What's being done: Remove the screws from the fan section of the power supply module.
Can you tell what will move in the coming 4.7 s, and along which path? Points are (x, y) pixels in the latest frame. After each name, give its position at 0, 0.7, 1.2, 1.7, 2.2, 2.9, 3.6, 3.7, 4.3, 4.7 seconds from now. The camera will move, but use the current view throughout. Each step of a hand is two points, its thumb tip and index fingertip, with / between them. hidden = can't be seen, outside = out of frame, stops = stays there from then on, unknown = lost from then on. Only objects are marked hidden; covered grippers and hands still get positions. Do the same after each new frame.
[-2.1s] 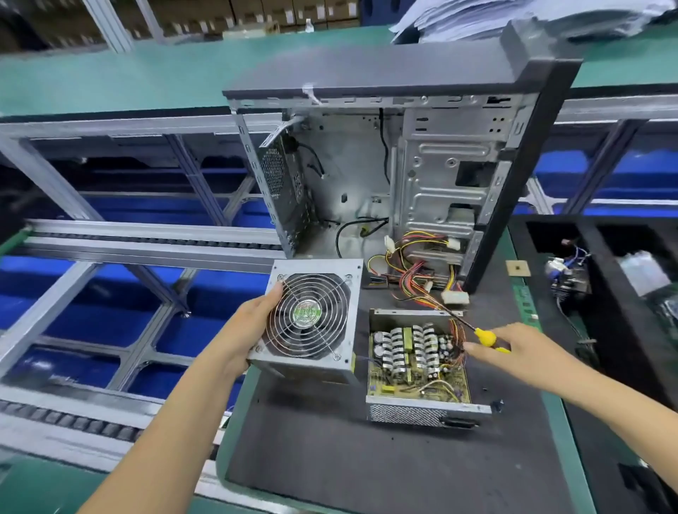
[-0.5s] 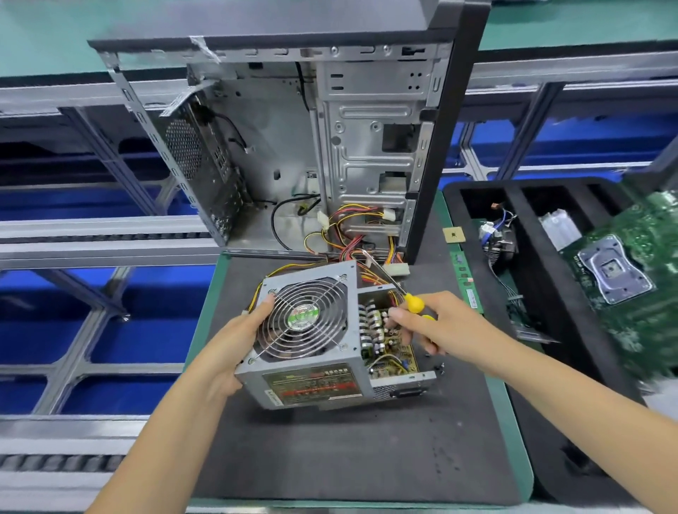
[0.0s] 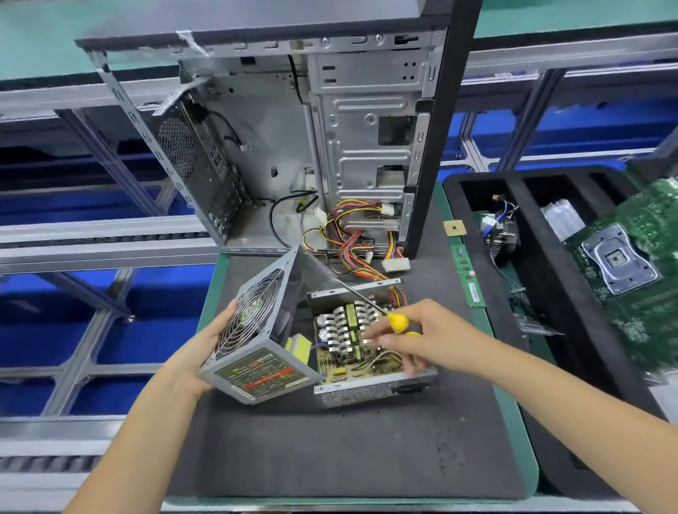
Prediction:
power supply cover with fan: (262, 331) (298, 332) (308, 332) (320, 324) (315, 320) (279, 332) (269, 343) (273, 343) (276, 342) (268, 338)
yellow-handled screwdriver: (397, 321) (368, 335) (384, 315) (405, 309) (401, 323) (346, 340) (306, 375) (310, 380) (346, 343) (342, 354)
left hand: (243, 304)/(263, 317) (264, 300)/(285, 323) (268, 302)/(291, 322) (274, 287)/(295, 296) (272, 292)/(297, 305) (254, 305)/(268, 343) (260, 330)/(248, 321) (260, 327)/(250, 319) (274, 326)/(259, 296) (262, 319)/(261, 273)
right hand: (379, 340)/(365, 339) (369, 356)/(380, 349) (374, 337)/(345, 339) (374, 334)/(356, 337) (369, 331)/(363, 349) (316, 365)/(308, 354) (274, 395)/(267, 373) (279, 397)/(268, 369) (325, 355)/(309, 355) (314, 370)/(301, 374)

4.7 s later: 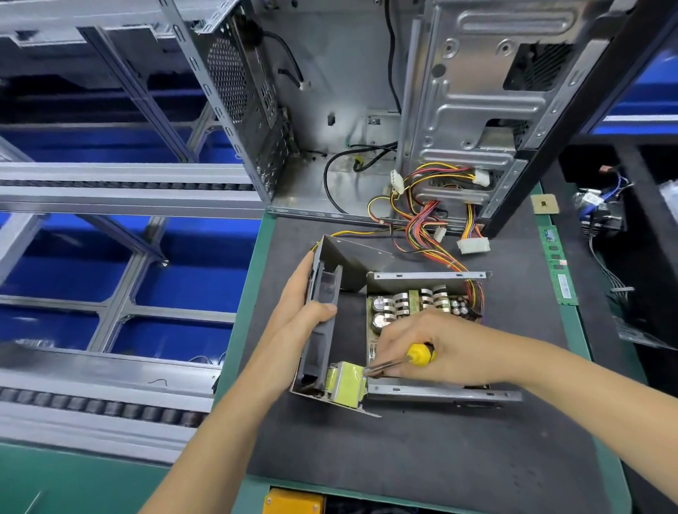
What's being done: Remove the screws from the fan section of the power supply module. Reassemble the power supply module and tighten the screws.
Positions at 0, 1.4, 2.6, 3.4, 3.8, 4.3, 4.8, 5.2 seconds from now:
power supply cover with fan: (328, 323) (329, 328) (410, 311) (440, 319) (431, 313) (436, 314) (437, 326) (432, 327)
yellow-handled screwdriver: (418, 354) (423, 423) (562, 443) (567, 313) (551, 300) (541, 311) (530, 331) (534, 344)
left hand: (322, 301)/(322, 246) (324, 262)/(321, 277) (513, 205)/(449, 238) (530, 221)/(485, 252) (365, 259)/(364, 281) (383, 301)/(388, 325) (383, 311)/(371, 336) (376, 305)/(369, 339)
right hand: (384, 368)/(368, 371) (379, 431)/(421, 431) (514, 387)/(514, 407) (514, 306)/(518, 334) (507, 297)/(507, 319) (505, 310)/(487, 319) (495, 319)/(482, 341) (496, 326)/(495, 353)

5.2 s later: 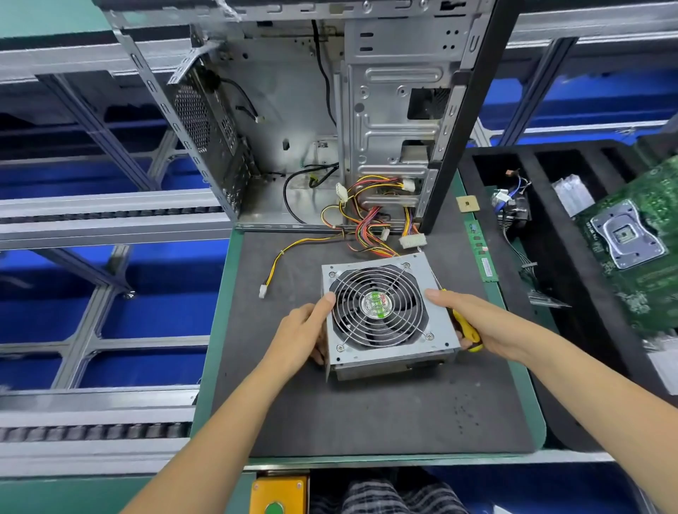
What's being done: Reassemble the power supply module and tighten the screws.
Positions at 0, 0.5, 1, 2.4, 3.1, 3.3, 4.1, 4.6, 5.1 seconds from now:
power supply cover with fan: (379, 306) (376, 300) (371, 289) (375, 304) (380, 304) (374, 301) (335, 271) (342, 255) (347, 258)
yellow-handled screwdriver: (453, 307) (453, 297) (460, 298) (448, 282) (451, 300) (450, 291) (436, 267) (433, 239) (437, 251)
left hand: (333, 293)/(332, 327) (327, 291)/(329, 321) (320, 278)/(331, 305) (320, 291)/(330, 313) (323, 294)/(329, 317) (315, 294)/(331, 317) (296, 275)/(307, 283) (308, 251)/(324, 269) (301, 253)/(321, 271)
right hand: (423, 296)/(429, 320) (424, 289)/(423, 300) (418, 275)/(422, 295) (423, 282)/(431, 299) (424, 287)/(418, 297) (418, 279)/(427, 302) (363, 227)/(402, 268) (375, 201)/(391, 233) (385, 214)/(398, 255)

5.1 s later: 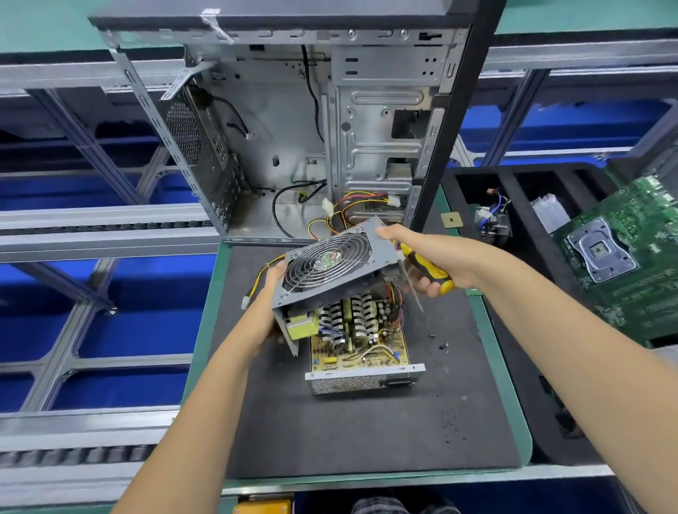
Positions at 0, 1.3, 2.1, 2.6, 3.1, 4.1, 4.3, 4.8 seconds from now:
power supply cover with fan: (334, 270) (358, 321) (357, 318) (360, 314) (359, 311) (357, 319) (357, 318) (355, 323)
power supply base with circuit board: (358, 342) (358, 342) (358, 342) (358, 342) (358, 342) (358, 342) (358, 342) (367, 445)
yellow-handled screwdriver: (422, 263) (438, 331) (425, 303) (408, 261) (406, 261) (403, 271) (406, 273) (410, 281)
left hand: (288, 266)/(309, 284) (311, 293)/(322, 288) (311, 307)/(326, 290) (303, 376)/(303, 335) (302, 364)/(304, 332) (305, 334)/(288, 301) (316, 335)/(306, 299) (320, 339)/(312, 301)
right hand: (370, 227)/(384, 268) (404, 305)/(406, 325) (404, 293)/(397, 279) (381, 275)/(396, 274) (383, 268)/(402, 284) (387, 275)/(388, 270) (391, 275)/(387, 274) (394, 279)/(388, 277)

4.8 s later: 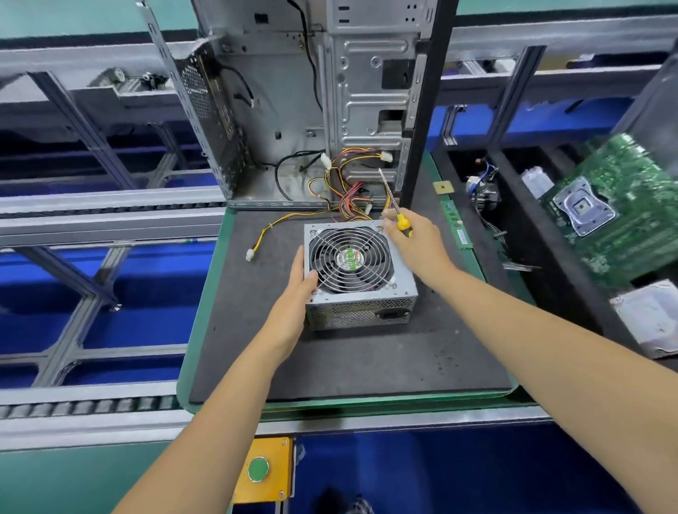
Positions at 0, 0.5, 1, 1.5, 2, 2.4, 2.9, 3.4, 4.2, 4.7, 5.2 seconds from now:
power supply cover with fan: (352, 261) (352, 254) (358, 246) (354, 244) (350, 238) (346, 230) (339, 233) (340, 228) (353, 237) (364, 244) (365, 248)
power supply base with circuit board: (360, 314) (359, 314) (358, 317) (360, 317) (360, 315) (326, 317) hidden hidden (356, 318) (354, 321) hidden
yellow-handled screwdriver: (403, 221) (412, 231) (413, 239) (412, 223) (413, 220) (338, 288) (335, 307) (342, 298) (414, 251) (422, 271) (425, 262)
left hand: (319, 269)/(312, 243) (317, 236)/(315, 221) (319, 243)/(321, 238) (314, 231)/(323, 230) (310, 232)/(320, 226) (308, 231)/(320, 221) (310, 234)/(317, 220) (317, 223)/(329, 229) (313, 235)/(322, 238) (315, 242)/(324, 257) (320, 244)/(331, 253)
right hand: (387, 219)/(382, 220) (393, 222)/(388, 228) (394, 227)/(386, 226) (392, 231)/(388, 222) (390, 223)/(386, 220) (329, 320)/(312, 271) (335, 325)/(313, 289) (329, 314)/(317, 280) (387, 249)/(388, 235) (399, 256)/(398, 257) (400, 269)/(400, 247)

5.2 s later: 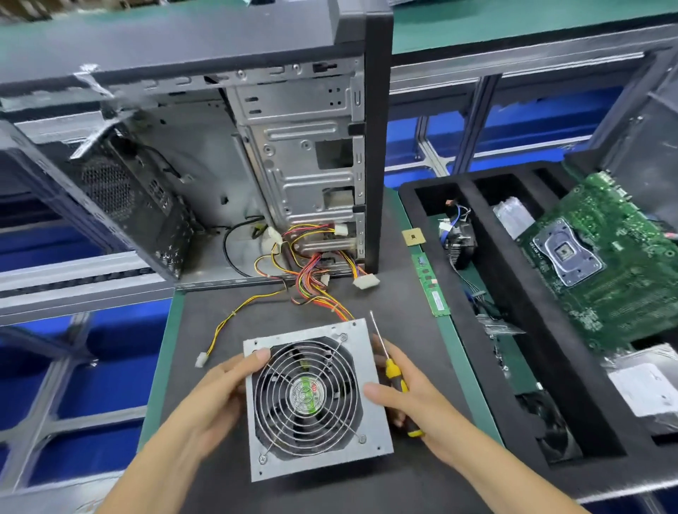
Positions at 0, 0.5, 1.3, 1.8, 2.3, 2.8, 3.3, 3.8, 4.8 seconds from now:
power supply cover with fan: (309, 395) (288, 388) (302, 392) (302, 392) (302, 392) (302, 392) (302, 392) (302, 392) (262, 410)
power supply base with circuit board: hidden hidden (332, 455) hidden hidden hidden hidden hidden (282, 385)
yellow-handled screwdriver: (392, 369) (375, 354) (417, 327) (421, 330) (363, 285) (365, 285) (373, 295) (394, 327) (363, 341)
colored power cable bundle: (309, 270) (309, 270) (309, 270) (316, 272) (314, 284) (328, 286) (326, 286) (294, 297) (239, 252)
left hand: (267, 359)/(285, 360) (253, 358)/(262, 337) (260, 278)/(245, 309) (314, 283)/(303, 283) (295, 290)/(294, 310) (318, 290)/(308, 301) (312, 265)/(316, 263) (274, 326)/(265, 341) (236, 420)/(230, 356)
right hand: (361, 392)/(365, 342) (347, 392)/(345, 339) (396, 331)/(388, 328) (404, 337)/(396, 333) (350, 289)/(339, 264) (360, 294)/(350, 263) (360, 316)/(350, 271) (369, 318)/(371, 339) (321, 392)/(330, 308)

